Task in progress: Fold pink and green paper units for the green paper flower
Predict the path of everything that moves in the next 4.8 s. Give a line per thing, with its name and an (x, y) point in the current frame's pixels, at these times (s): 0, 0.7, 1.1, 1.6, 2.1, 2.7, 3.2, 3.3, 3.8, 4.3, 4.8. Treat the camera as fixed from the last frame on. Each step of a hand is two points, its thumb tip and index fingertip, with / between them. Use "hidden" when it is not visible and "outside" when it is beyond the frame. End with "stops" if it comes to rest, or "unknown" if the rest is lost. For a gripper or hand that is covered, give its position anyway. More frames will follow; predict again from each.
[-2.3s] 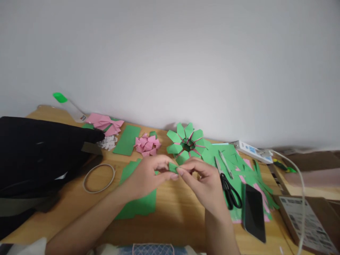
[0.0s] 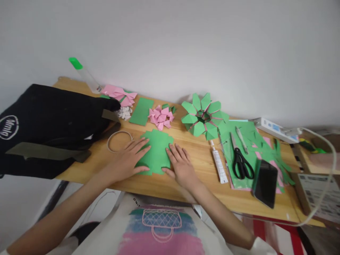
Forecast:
green paper sheet: (157, 151) (153, 176) (176, 182) hidden (202, 76) (219, 85) (216, 85) (214, 87) (214, 88) (215, 87) (206, 94)
left hand: (150, 165)/(151, 150) (161, 171)/(162, 162) (180, 163)/(182, 150) (200, 99)/(191, 97) (193, 102)/(191, 99) (199, 114)/(201, 106) (198, 116)/(196, 109) (199, 116)/(197, 109) (200, 116)/(199, 110) (200, 113)/(197, 107) (193, 102)/(191, 104)
right hand: (162, 168)/(164, 150) (168, 170)/(167, 161) (185, 154)/(178, 157) (212, 130)/(203, 115) (209, 109)/(207, 108) (214, 117)/(222, 109) (217, 115)/(225, 104) (217, 115)/(226, 105) (217, 117)/(225, 107) (218, 115)/(221, 112) (219, 117)/(223, 112)

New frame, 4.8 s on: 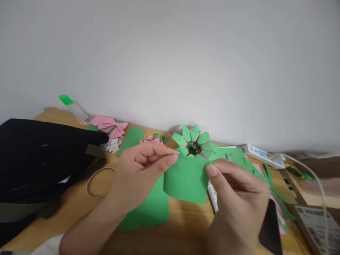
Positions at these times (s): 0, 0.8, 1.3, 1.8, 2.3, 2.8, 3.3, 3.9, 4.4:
green paper sheet: (186, 178) (184, 162) (189, 164) (193, 166) (185, 191) (186, 185) (191, 194) (195, 173) (185, 163)
left hand: (179, 156)/(177, 157) (175, 147)/(170, 148) (174, 152)/(170, 151) (170, 152)/(168, 153) (183, 170)/(187, 182) (179, 167)/(182, 176) (186, 175)/(191, 187) (188, 168)/(186, 150) (183, 166)/(190, 143)
right hand: (206, 168)/(209, 167) (205, 165)/(206, 167) (213, 172)/(213, 175) (218, 179)/(215, 185) (194, 176)/(193, 177) (222, 173)/(222, 174) (206, 181)/(206, 189) (209, 156)/(209, 151) (191, 175)/(199, 186)

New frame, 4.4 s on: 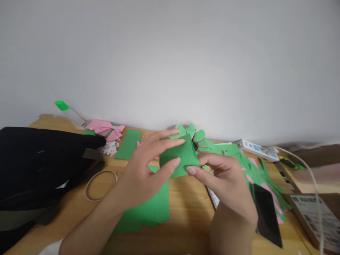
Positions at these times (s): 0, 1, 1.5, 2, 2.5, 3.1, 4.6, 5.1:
green paper sheet: (180, 157) (190, 177) (191, 181) (191, 184) (191, 184) (189, 182) (179, 180) (173, 188)
left hand: (178, 160)/(184, 138) (183, 163)/(184, 152) (187, 173)/(189, 160) (189, 177)/(191, 162) (191, 172)/(192, 165) (185, 163)/(186, 172) (179, 160)/(174, 169) (173, 156)/(174, 164)
right hand: (186, 167)/(194, 177) (196, 166)/(196, 164) (194, 167)/(196, 171) (193, 169)/(196, 175) (192, 167)/(194, 172) (191, 169)/(193, 173) (190, 168)/(195, 178) (185, 164)/(186, 167)

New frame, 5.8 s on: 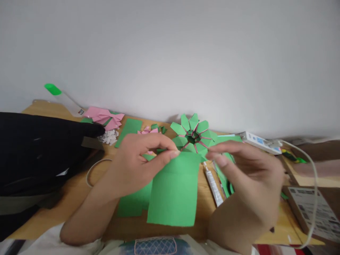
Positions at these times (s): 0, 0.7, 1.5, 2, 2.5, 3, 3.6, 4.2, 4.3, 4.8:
green paper sheet: (174, 186) (183, 182) (197, 148) (184, 157) (189, 164) (187, 168) stops
left hand: (175, 149)/(176, 157) (172, 146)/(174, 155) (183, 149)/(179, 139) (185, 152)/(185, 152) (182, 153)/(193, 158) (188, 155)/(187, 166) (190, 155)/(183, 176) (186, 153)/(181, 177) (187, 153)/(180, 177) (189, 155)/(183, 177)
right hand: (210, 154)/(211, 154) (205, 158)/(206, 164) (210, 155)/(209, 151) (201, 173)/(209, 156) (201, 159)/(201, 153) (196, 163)/(199, 158) (194, 162)/(200, 160) (194, 161)/(200, 161) (195, 161)/(202, 165) (193, 161)/(200, 166)

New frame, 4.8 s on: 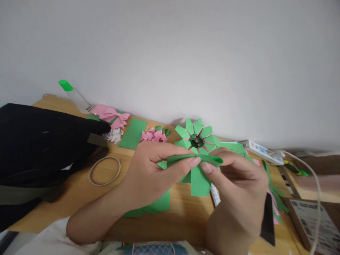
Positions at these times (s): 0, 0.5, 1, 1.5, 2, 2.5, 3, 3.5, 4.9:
green paper sheet: (194, 172) (194, 172) (193, 173) (186, 163) (185, 185) (179, 171) (184, 163) (198, 161) (198, 162)
left hand: (198, 158)/(191, 180) (198, 156)/(194, 175) (197, 157)/(193, 170) (189, 146)/(189, 154) (190, 165)/(189, 174) (182, 152)/(184, 161) (184, 140)/(185, 139) (190, 171)/(191, 160) (198, 159)/(194, 146)
right hand: (200, 165)/(208, 171) (198, 163)/(207, 169) (210, 158)/(214, 163) (204, 157)/(205, 159) (194, 172)/(195, 180) (197, 169)/(199, 179) (194, 157)/(193, 159) (210, 147)/(213, 136) (199, 167)/(200, 166)

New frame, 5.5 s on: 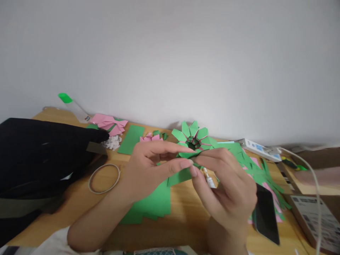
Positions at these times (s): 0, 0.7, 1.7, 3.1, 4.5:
left hand: (192, 161)/(196, 152) (190, 160)/(199, 155) (188, 156)/(195, 155) (188, 155)/(191, 157) (186, 152)/(183, 159)
right hand: (192, 168)/(191, 168) (192, 168)/(194, 170) (193, 162)/(198, 161) (195, 160)/(196, 162) (191, 157)/(192, 160)

